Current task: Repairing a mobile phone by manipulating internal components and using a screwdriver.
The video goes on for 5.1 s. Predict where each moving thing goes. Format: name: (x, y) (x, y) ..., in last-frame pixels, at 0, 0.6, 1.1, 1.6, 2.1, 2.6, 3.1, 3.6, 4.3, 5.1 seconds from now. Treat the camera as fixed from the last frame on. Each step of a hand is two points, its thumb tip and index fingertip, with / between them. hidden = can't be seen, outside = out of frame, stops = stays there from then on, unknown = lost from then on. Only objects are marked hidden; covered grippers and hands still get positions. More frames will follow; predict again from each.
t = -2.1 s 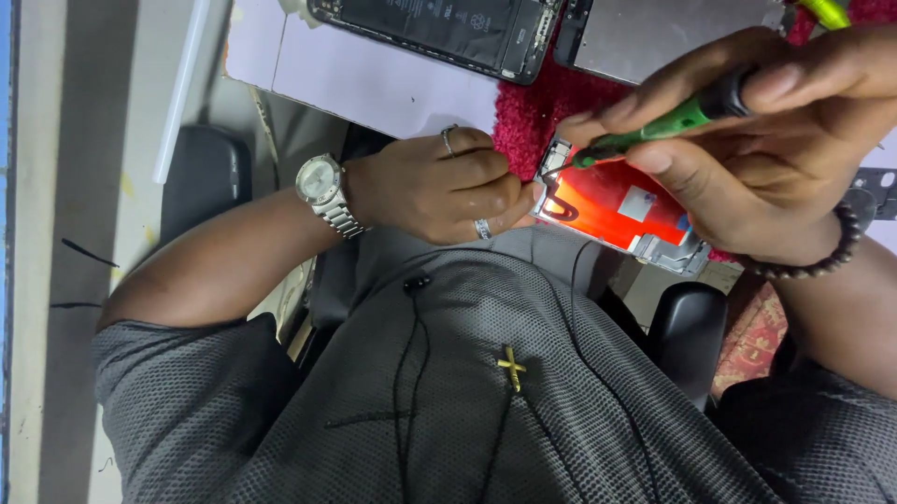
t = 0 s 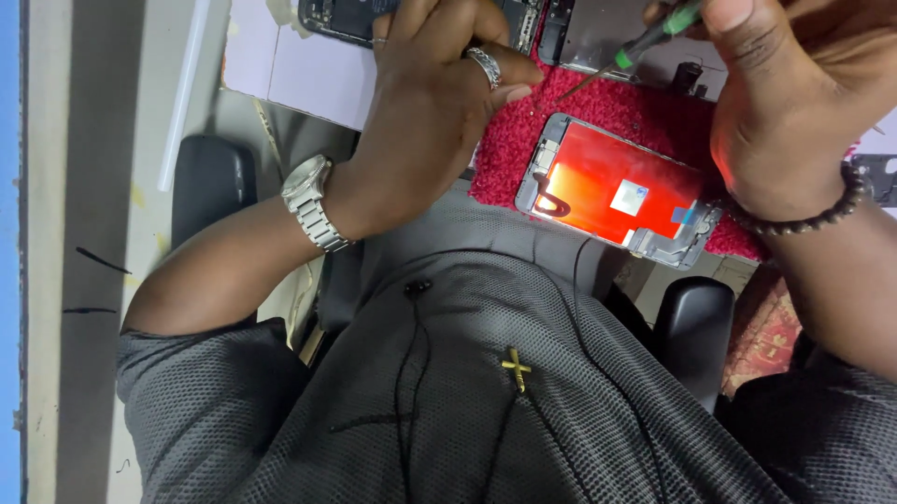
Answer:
green and black screwdriver: (659, 32) (622, 57) (622, 58) (705, 86) (711, 112) (675, 146) (675, 145) (677, 143) (677, 179) (642, 163)
left hand: (533, 73)/(533, 81) (525, 62)/(498, 79) (524, 60)/(475, 90) (546, 121)/(512, 125) (549, 194)/(521, 147) (544, 203)/(532, 139) (550, 202)/(531, 136) (546, 206)/(524, 141) (548, 200)/(522, 137) (545, 206)/(525, 143)
right hand: outside (650, 7)/(669, 15) (644, 8)/(670, 24) outside/(714, 34) (759, 112)/(694, 79) (689, 156)/(628, 129) (686, 158)/(627, 127) (690, 157)/(628, 123) (740, 153)/(618, 179) (709, 146)/(620, 144)

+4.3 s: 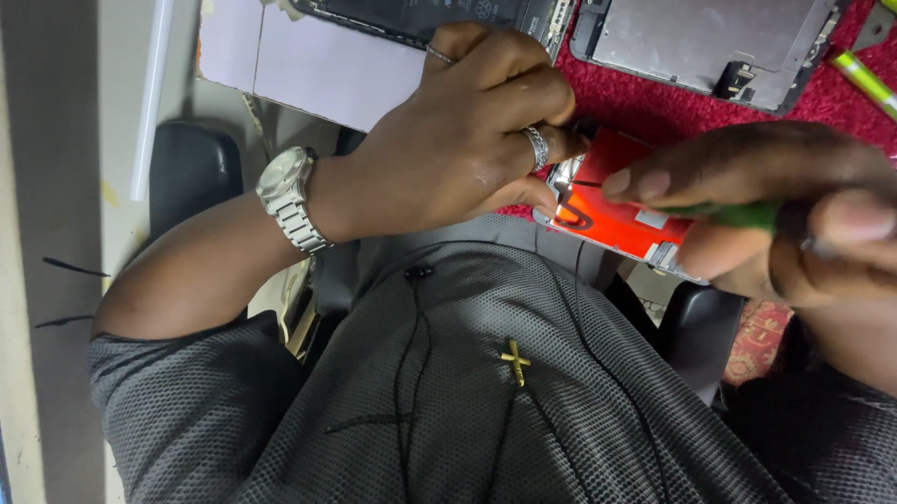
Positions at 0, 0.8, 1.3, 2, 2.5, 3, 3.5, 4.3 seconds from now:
green and black screwdriver: (736, 214) (690, 187) (740, 150) (636, 191) (608, 183) (613, 184) (611, 180) (621, 187)
left hand: (572, 212)/(548, 143) (568, 218)/(551, 150) (579, 206)/(579, 143) (514, 78)/(543, 65) (527, 73)/(540, 62) (526, 75)/(545, 64) (536, 79)/(551, 81) (568, 124)/(551, 109)
right hand: (832, 204)/(657, 198) (778, 179)/(662, 160) (694, 164)/(744, 116) (586, 155)/(548, 165) (579, 130)/(552, 154) (586, 130)/(559, 157) (599, 113)/(555, 155) (603, 117)/(568, 161)

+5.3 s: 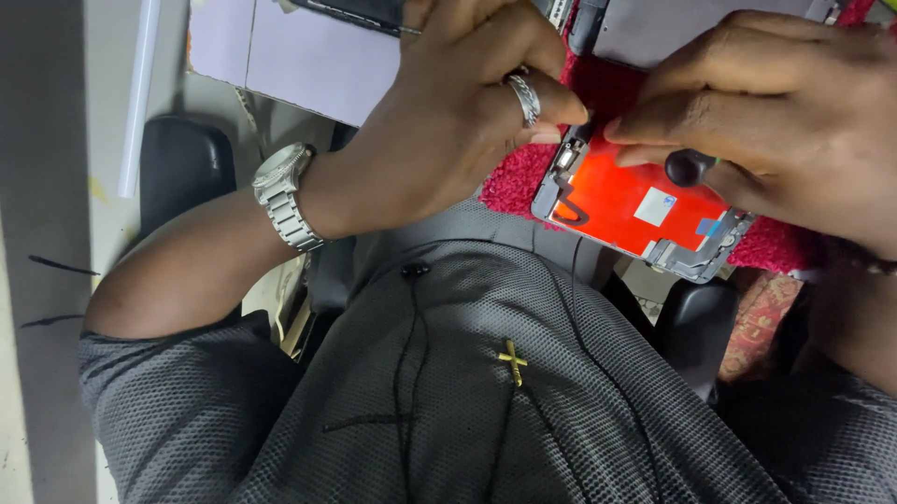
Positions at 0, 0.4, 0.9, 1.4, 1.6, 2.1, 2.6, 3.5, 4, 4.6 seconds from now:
green and black screwdriver: (688, 167) (664, 172) (656, 176) (655, 174) (652, 175) (724, 164) (757, 88) (694, 64) (725, 60) (721, 56)
left hand: (574, 113)/(575, 103) (582, 128)/(546, 122) (566, 126)/(531, 105) (564, 229)/(538, 150) (560, 237)/(538, 161) (571, 239)/(543, 169) (579, 240)/(546, 169) (574, 239)/(543, 173) (573, 234)/(546, 173) (572, 128)/(523, 113)
right hand: (650, 110)/(608, 130) (624, 124)/(603, 138) (619, 114)/(587, 134) (615, 106)/(581, 133) (623, 103)/(580, 131) (671, 140)/(629, 117) (830, 68)/(773, 85) outside/(712, 45) outside/(744, 87) outside/(747, 49)

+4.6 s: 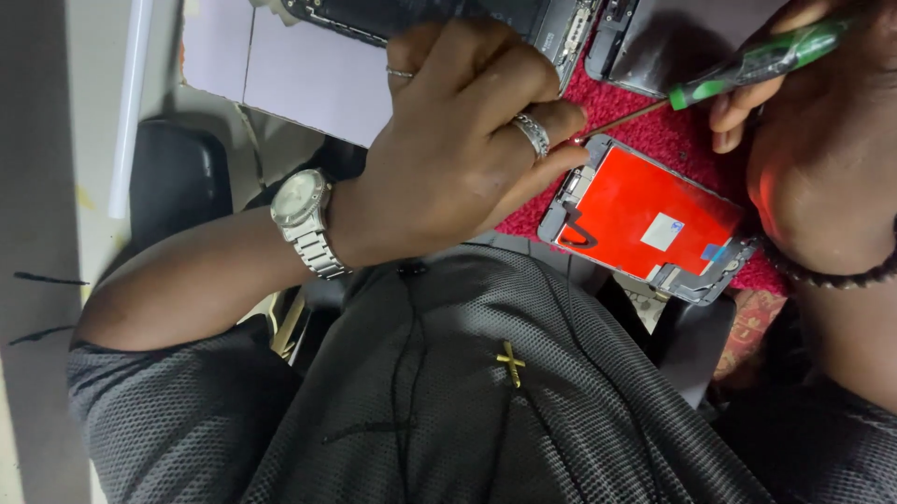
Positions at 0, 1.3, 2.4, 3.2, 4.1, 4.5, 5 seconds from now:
green and black screwdriver: (743, 71) (717, 177) (721, 198) (750, 220) (754, 236) (728, 239) (726, 238)
left hand: (586, 144)/(536, 129) (577, 182)/(567, 174) (576, 177)/(557, 168) (573, 181)/(576, 164) (571, 185)/(564, 177) (579, 186)/(551, 182) (577, 183)/(549, 185)
right hand: (891, 20)/(768, 63) (857, 149)/(763, 148) (810, 213)/(728, 198) (682, 233)/(731, 200) (761, 245)/(807, 237) (737, 252)/(791, 250) (735, 250)/(788, 250)

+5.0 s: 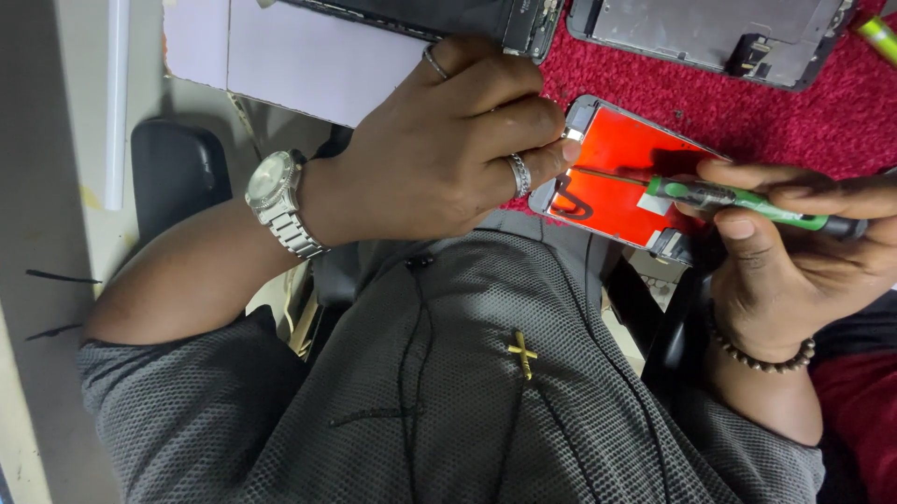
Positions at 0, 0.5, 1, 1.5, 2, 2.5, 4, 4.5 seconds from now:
green and black screwdriver: (729, 200) (747, 203) (795, 150) (760, 130) (847, 113) (808, 136) hidden (811, 130)
small silver metal bracket: hidden hidden hidden hidden hidden hidden (692, 187) (715, 192)
left hand: (565, 149)/(538, 154) (560, 147)/(552, 150) (513, 134)/(552, 140) (577, 132)/(560, 106) (579, 67)/(491, 104) (577, 86)/(477, 136) (501, 73)/(531, 44) (393, 85)/(451, 33)
right hand: (738, 212)/(795, 208) (760, 214)/(816, 203) (847, 163)/(876, 155) (786, 139)/(854, 120) (875, 136)/(885, 91) (852, 148)/(862, 133) (735, 192)/(698, 149) (745, 191)/(725, 162)

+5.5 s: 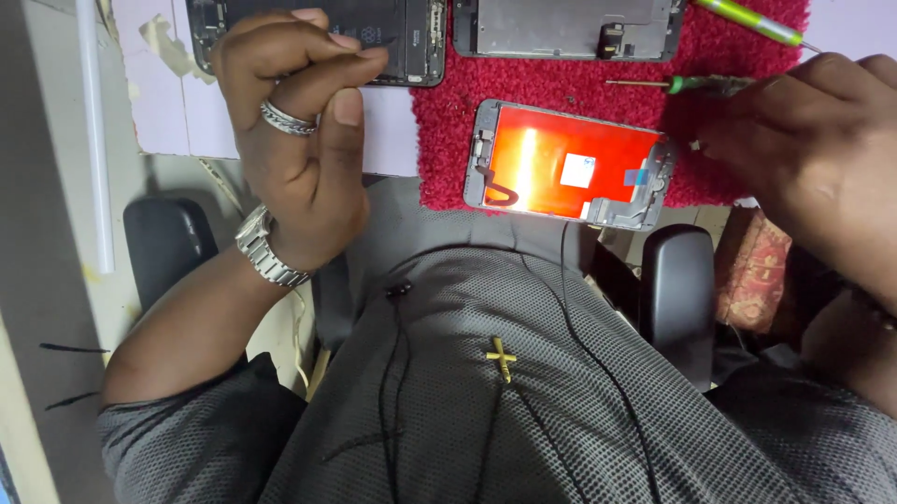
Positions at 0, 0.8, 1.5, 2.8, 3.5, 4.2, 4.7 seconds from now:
small silver metal bracket: (695, 144) hidden hidden hidden hidden hidden (549, 121)
left hand: (336, 99)/(377, 56) (340, 101)/(377, 60) (337, 108)/(370, 71) (340, 109)/(371, 77) (337, 105)/(367, 78) (347, 105)/(369, 84) (469, 169)/(451, 121)
right hand: (711, 146)/(686, 118) (545, 131)/(524, 130) (469, 147)/(505, 143) (479, 126)/(474, 133) (464, 123)/(448, 135) (469, 102)/(490, 106) (544, 123)/(548, 91)

